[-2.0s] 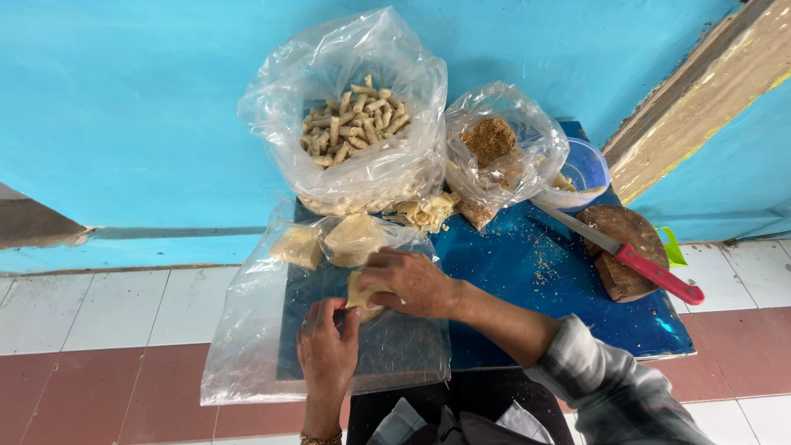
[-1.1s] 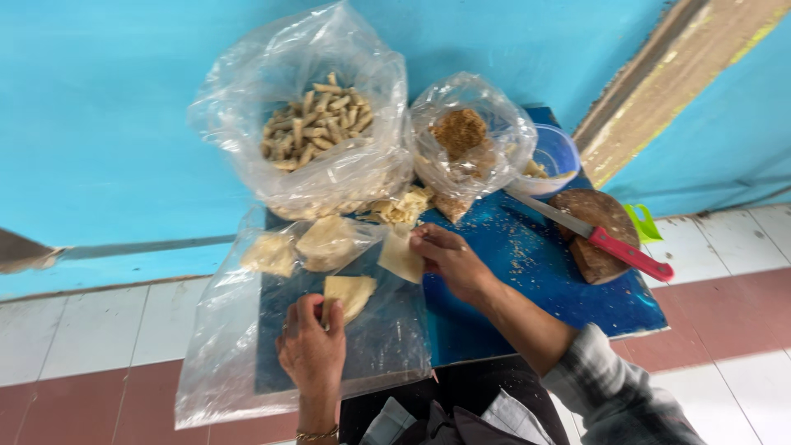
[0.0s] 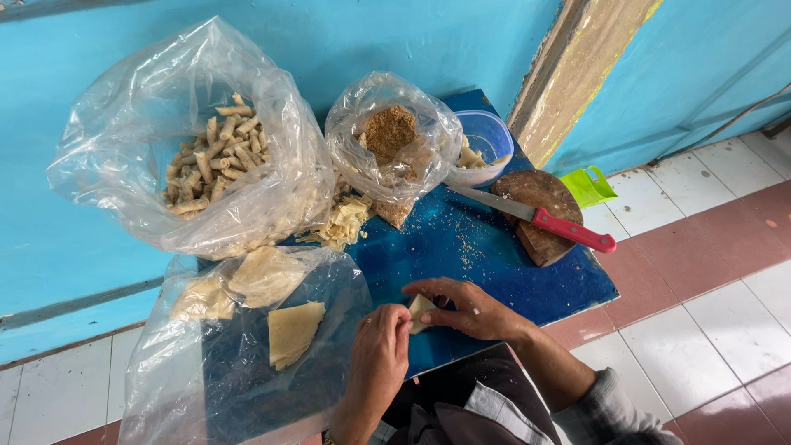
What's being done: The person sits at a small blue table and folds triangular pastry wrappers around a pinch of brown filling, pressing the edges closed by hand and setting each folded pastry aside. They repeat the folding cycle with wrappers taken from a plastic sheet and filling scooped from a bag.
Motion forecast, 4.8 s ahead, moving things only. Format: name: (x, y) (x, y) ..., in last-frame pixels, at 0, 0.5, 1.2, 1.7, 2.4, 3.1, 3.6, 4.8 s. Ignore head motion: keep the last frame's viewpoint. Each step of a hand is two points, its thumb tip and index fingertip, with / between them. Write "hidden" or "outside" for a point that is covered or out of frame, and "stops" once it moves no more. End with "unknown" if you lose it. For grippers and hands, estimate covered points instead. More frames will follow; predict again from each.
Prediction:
thin pale pastry wrapper: (420, 313) (397, 323) (402, 330) (413, 356) (414, 337) (408, 337) (400, 346) (326, 350)
left hand: (410, 322)/(404, 315) (404, 336)/(396, 317) (407, 344)/(405, 338) (410, 346)/(401, 323) (429, 349)/(411, 344) (408, 337)/(403, 333) (403, 338)/(399, 336) (295, 345)/(299, 337)
right hand: (425, 320)/(411, 295) (428, 330)/(430, 304) (423, 344)/(411, 339) (426, 341)/(417, 340) (430, 333)/(422, 337) (426, 322)/(418, 329) (419, 344)/(414, 334) (419, 334)/(409, 321)

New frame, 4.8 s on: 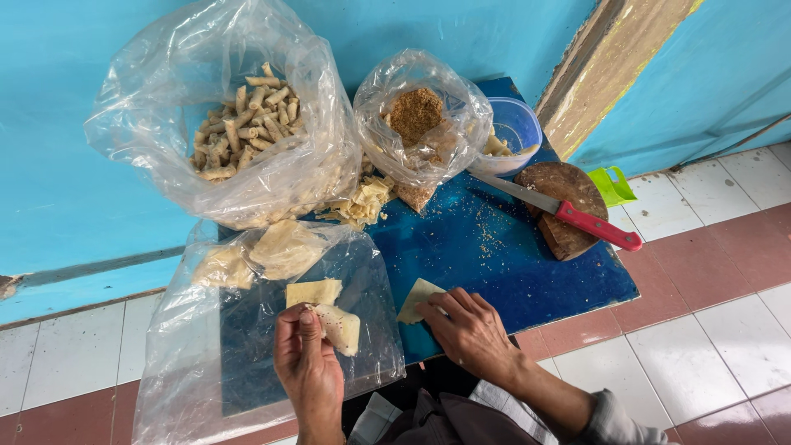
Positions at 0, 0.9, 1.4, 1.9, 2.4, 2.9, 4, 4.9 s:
thin pale pastry wrapper: (337, 328) (431, 292) (427, 305) (430, 311) stops
left hand: (308, 320)/(313, 312) (412, 291)/(391, 265) (418, 322)/(405, 289) (423, 336)/(416, 315) (412, 335)/(407, 325) (414, 338)/(409, 328) (423, 331)/(418, 323) (430, 333)/(425, 321)
right hand: (430, 319)/(422, 306) (440, 273)/(433, 264) (434, 305)/(428, 288) (440, 316)/(437, 305) (518, 174)/(508, 149) (468, 142)/(474, 127) (498, 109)/(484, 102) (446, 301)/(416, 289)

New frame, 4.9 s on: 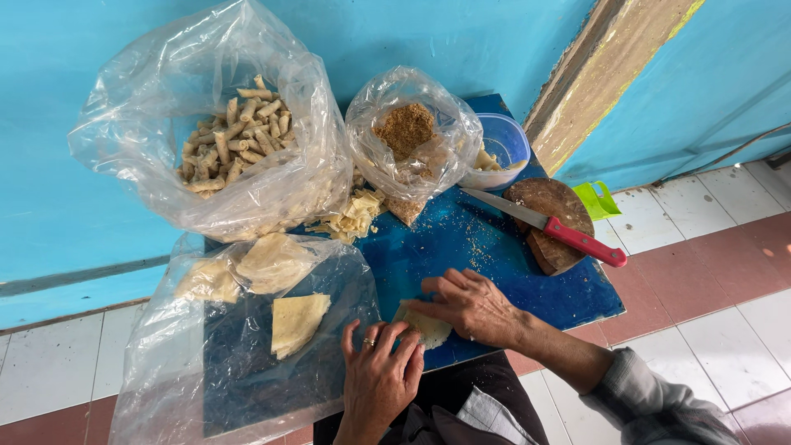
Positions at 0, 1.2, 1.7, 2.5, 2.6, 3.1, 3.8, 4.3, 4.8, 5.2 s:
left hand: (420, 349)/(415, 336) (423, 350)/(418, 333) (423, 349)/(419, 330) (423, 345)/(416, 327) (425, 347)/(415, 327) (421, 351)/(421, 333) (369, 391)/(367, 377) (388, 372)/(383, 358) (408, 372)/(410, 357) (394, 345)/(396, 333)
right hand: (437, 315)/(406, 304) (451, 304)/(453, 294) (448, 315)/(412, 297) (469, 249)/(451, 234) (464, 211)/(457, 191) (401, 206)/(391, 196) (396, 152)/(400, 147) (401, 145)/(389, 122) (412, 130)/(409, 127) (442, 147)/(439, 153)

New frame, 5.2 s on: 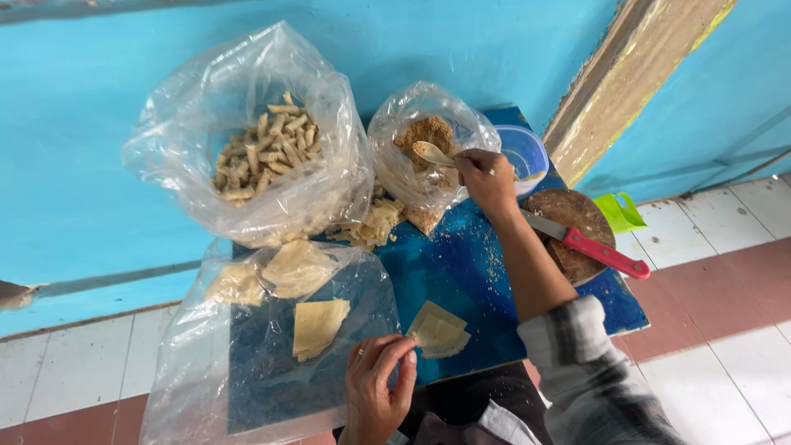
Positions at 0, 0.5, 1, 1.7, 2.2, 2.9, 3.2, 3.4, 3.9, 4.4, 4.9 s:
small pale plastic spoon: (440, 157) (423, 157) (424, 152) (435, 156) (464, 320) (450, 335) (459, 322) (459, 230) (428, 151) stops
left hand: (410, 351)/(412, 339) (411, 353)/(413, 341) (405, 352)/(408, 339) (402, 350)/(405, 337) (415, 332)/(414, 317) (424, 351)/(421, 321) (439, 354)/(434, 335) (442, 351)/(438, 343) (414, 351)/(407, 342) (423, 349)/(419, 343) (425, 359)/(427, 339)
right hand: (460, 158)/(456, 164) (435, 151)/(435, 155) (440, 151)/(433, 155) (452, 155)/(446, 155) (485, 314)/(475, 307) (488, 356)/(472, 332) (495, 330)/(479, 311) (495, 239)/(482, 224) (452, 261)/(451, 258) (457, 345)/(462, 337) (444, 367)/(441, 341)

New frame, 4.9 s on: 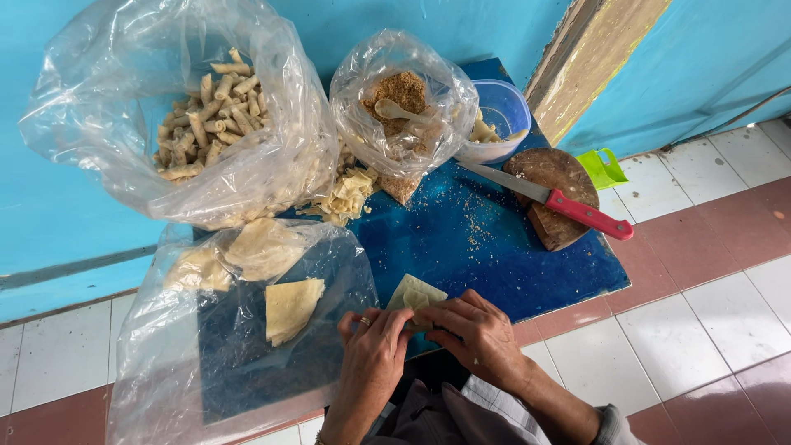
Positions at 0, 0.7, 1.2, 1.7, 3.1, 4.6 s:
thin pale pastry wrapper: (417, 309) (410, 302) (408, 299) (411, 296) (412, 292) (407, 286)
left hand: (410, 333)/(410, 313) (408, 313)/(406, 309) (409, 319)/(405, 315) (408, 304)/(403, 304) (408, 307)/(404, 295) (404, 288)/(400, 274)
right hand: (429, 340)/(424, 314) (415, 313)/(421, 301) (418, 314)/(417, 307) (421, 321)/(420, 309) (423, 302)/(419, 294) (421, 286)/(418, 269)

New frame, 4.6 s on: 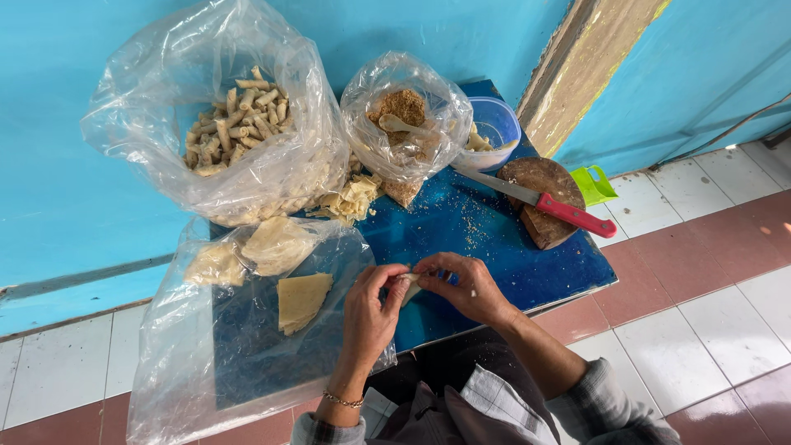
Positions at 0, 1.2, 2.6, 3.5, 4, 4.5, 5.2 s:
thin pale pastry wrapper: (409, 281) (443, 212) (410, 271) (414, 288) (397, 291) hidden hidden
thin pale pastry wrapper: (414, 276) (414, 276) (414, 276) (414, 276) (414, 276) (406, 289) (416, 292)
left hand: (407, 281)/(403, 269) (419, 291)/(409, 291) (411, 277)/(410, 270) (410, 301)/(416, 287) (394, 293)/(394, 280) (202, 122)/(214, 93) (409, 312)/(400, 309)
right hand: (422, 282)/(419, 268) (460, 210)/(451, 208) (486, 125)/(478, 132) (450, 298)/(421, 287) (452, 288)/(437, 291) (430, 295)/(422, 271) (463, 262)/(455, 237)

